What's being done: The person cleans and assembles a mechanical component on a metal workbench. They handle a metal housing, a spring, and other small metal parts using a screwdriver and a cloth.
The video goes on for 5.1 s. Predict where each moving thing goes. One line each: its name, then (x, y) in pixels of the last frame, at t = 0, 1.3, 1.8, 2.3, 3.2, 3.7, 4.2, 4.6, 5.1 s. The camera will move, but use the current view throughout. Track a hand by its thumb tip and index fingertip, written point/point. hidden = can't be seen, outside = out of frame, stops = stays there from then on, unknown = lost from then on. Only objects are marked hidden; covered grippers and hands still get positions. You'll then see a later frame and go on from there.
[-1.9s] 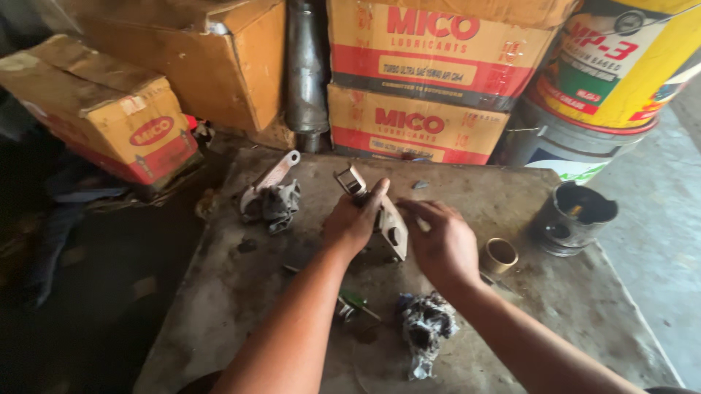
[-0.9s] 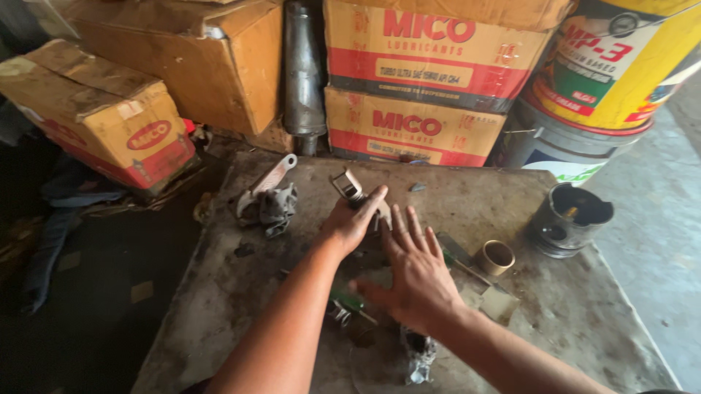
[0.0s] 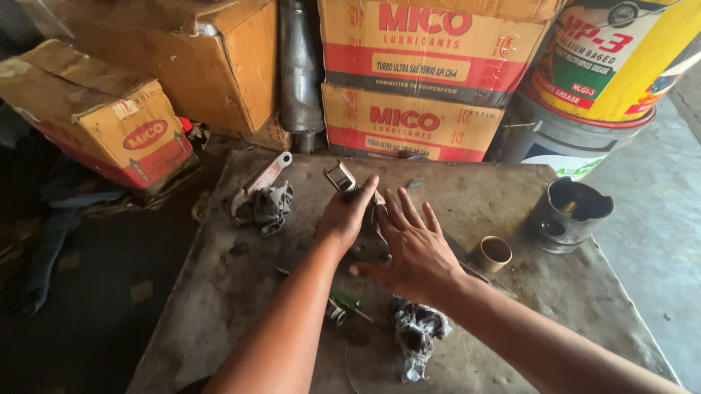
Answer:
metal bracket assembly with spring and clevis: (364, 197) (364, 200) (364, 200) (361, 201) (359, 204) (359, 201) (359, 203) (365, 212) (367, 213)
small dark metal bushing: hidden hidden hidden hidden hidden hidden hidden (378, 213) (393, 201)
left hand: (374, 185)/(368, 201) (374, 188)/(367, 204) (375, 187)/(369, 201) (374, 184)/(371, 205) (369, 182)/(363, 202) (370, 183)/(366, 205) (370, 182)/(367, 203) (371, 185)/(366, 211) (371, 186)/(364, 216)
right hand: (357, 275)/(385, 208) (348, 286)/(375, 204) (349, 287)/(373, 211) (349, 270)/(378, 207) (346, 297)/(370, 219) (342, 275)/(373, 201) (347, 296)/(375, 216) (380, 221)/(377, 197) (399, 201)/(394, 192)

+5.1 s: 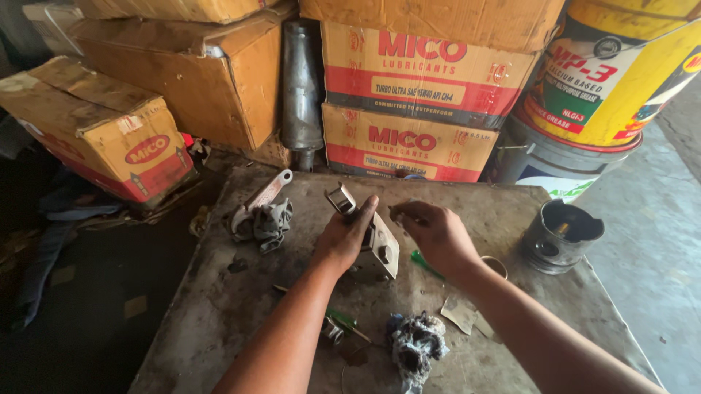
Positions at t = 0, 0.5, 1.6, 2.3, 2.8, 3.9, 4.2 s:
small dark metal bushing: (396, 218) (384, 248) (387, 243) (391, 251) (385, 245) hidden hidden
right hand: (402, 218)/(397, 209) (394, 249)/(390, 239) (389, 240)/(392, 238) (399, 241)/(397, 236) (391, 241)/(392, 234) stops

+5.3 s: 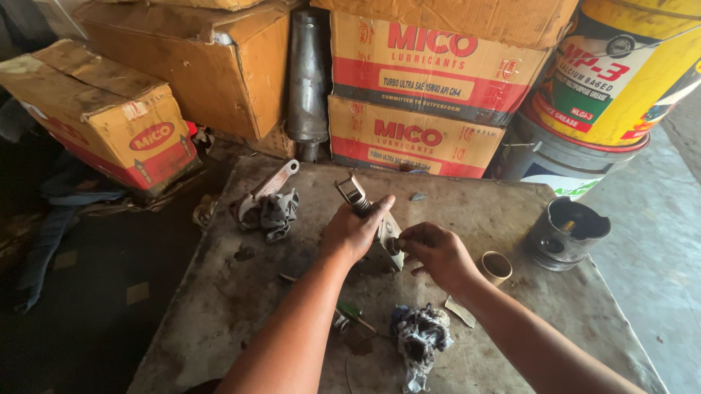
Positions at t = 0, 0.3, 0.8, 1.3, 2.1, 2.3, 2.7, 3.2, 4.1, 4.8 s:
left hand: (391, 201)/(375, 229) (389, 201)/(375, 227) (389, 201)/(375, 224) (387, 201)/(372, 223) (382, 199)/(364, 213) (380, 196)/(358, 207) (380, 197)/(352, 209) (382, 196)/(356, 213) stops
right hand: (403, 244)/(401, 239) (399, 242)/(402, 245) (403, 247)/(406, 254) (402, 246)/(403, 238) (402, 262)/(399, 245) (399, 258)/(396, 237) (404, 259)/(398, 239) (401, 258)/(396, 248) (401, 261)/(397, 239) (403, 262)/(397, 240)

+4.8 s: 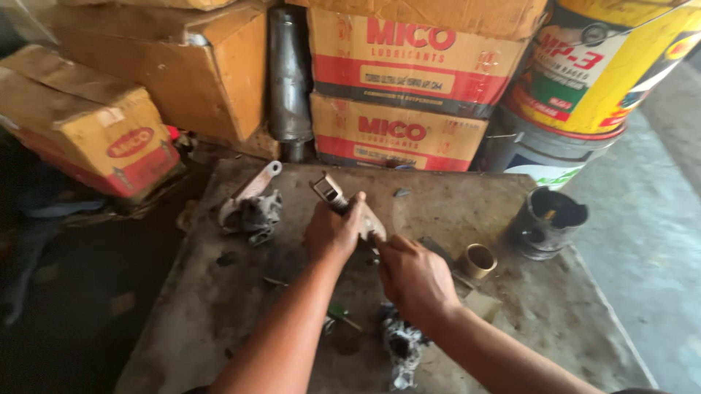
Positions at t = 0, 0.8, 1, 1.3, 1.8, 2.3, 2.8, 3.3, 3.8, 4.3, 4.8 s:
metal bracket assembly with spring and clevis: (360, 218) (359, 218) (358, 216) (360, 218) (358, 216) (358, 214) (359, 213) (356, 207) (352, 201) (357, 198) (358, 196)
left hand: (363, 197)/(341, 213) (360, 197)/(338, 213) (361, 196)/(339, 212) (362, 196)/(342, 213) (362, 196)/(340, 213) (363, 196)/(343, 213) (363, 194)/(345, 211) (379, 219)/(340, 202) (372, 219)/(344, 195) (375, 209)/(339, 189) (376, 199)/(340, 188)
right hand: (383, 259)/(377, 238) (381, 260)/(377, 241) (376, 258)/(372, 243) (384, 247)/(383, 244) (372, 284)/(381, 228) (365, 292)/(387, 223) (364, 287)/(385, 222) (367, 288)/(388, 223) (361, 277)/(380, 217) (379, 236)/(379, 224) (379, 242)/(379, 214)

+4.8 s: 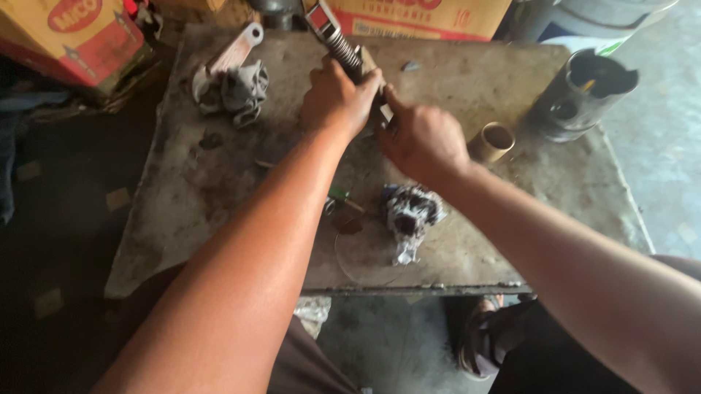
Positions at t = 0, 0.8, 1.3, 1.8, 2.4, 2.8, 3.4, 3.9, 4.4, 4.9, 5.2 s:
metal bracket assembly with spring and clevis: (358, 71) (364, 63) (358, 63) (358, 56) (358, 58) (356, 59) (356, 66) (356, 65) (359, 63) (356, 68) (354, 71)
left hand: (380, 73)/(336, 63) (381, 66)/(337, 51) (377, 68)/(333, 48) (379, 71)/(341, 51) (379, 71)/(337, 50) (378, 73)/(337, 48) (376, 75)/(335, 56) (376, 76)/(335, 57) (378, 74)/(339, 52) (366, 65)/(343, 64) (364, 67)/(344, 66)
right hand: (383, 124)/(384, 91) (368, 126)/(382, 62) (369, 119)/(384, 75) (364, 131)/(391, 67) (364, 123)/(378, 73) (362, 136)/(384, 72) (364, 134)/(387, 63) (357, 133)/(386, 67) (359, 133)/(388, 63) (361, 134)/(385, 71) (355, 139)/(382, 80)

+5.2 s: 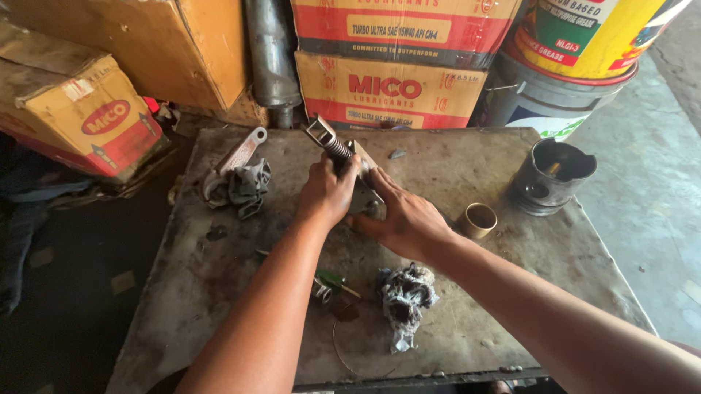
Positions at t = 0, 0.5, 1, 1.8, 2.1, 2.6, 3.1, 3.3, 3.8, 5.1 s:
small dark metal bushing: hidden hidden hidden hidden hidden (373, 179) (391, 186) (371, 187) hidden hidden
left hand: (358, 159)/(341, 156) (356, 161)/(337, 154) (356, 162)/(337, 159) (358, 162)/(341, 157) (370, 166)/(342, 158) (367, 166)/(338, 161) (366, 171)/(342, 165) (363, 169)/(341, 163) (362, 168)/(342, 165) (363, 163)/(340, 156)
right hand: (352, 226)/(375, 170) (358, 231)/(382, 174) (352, 233)/(381, 176) (365, 215)/(380, 173) (353, 229)/(382, 169) (381, 185)/(377, 178) (395, 179)/(390, 183) (372, 189)/(384, 197) (372, 194)/(384, 195) (367, 181)/(386, 186)

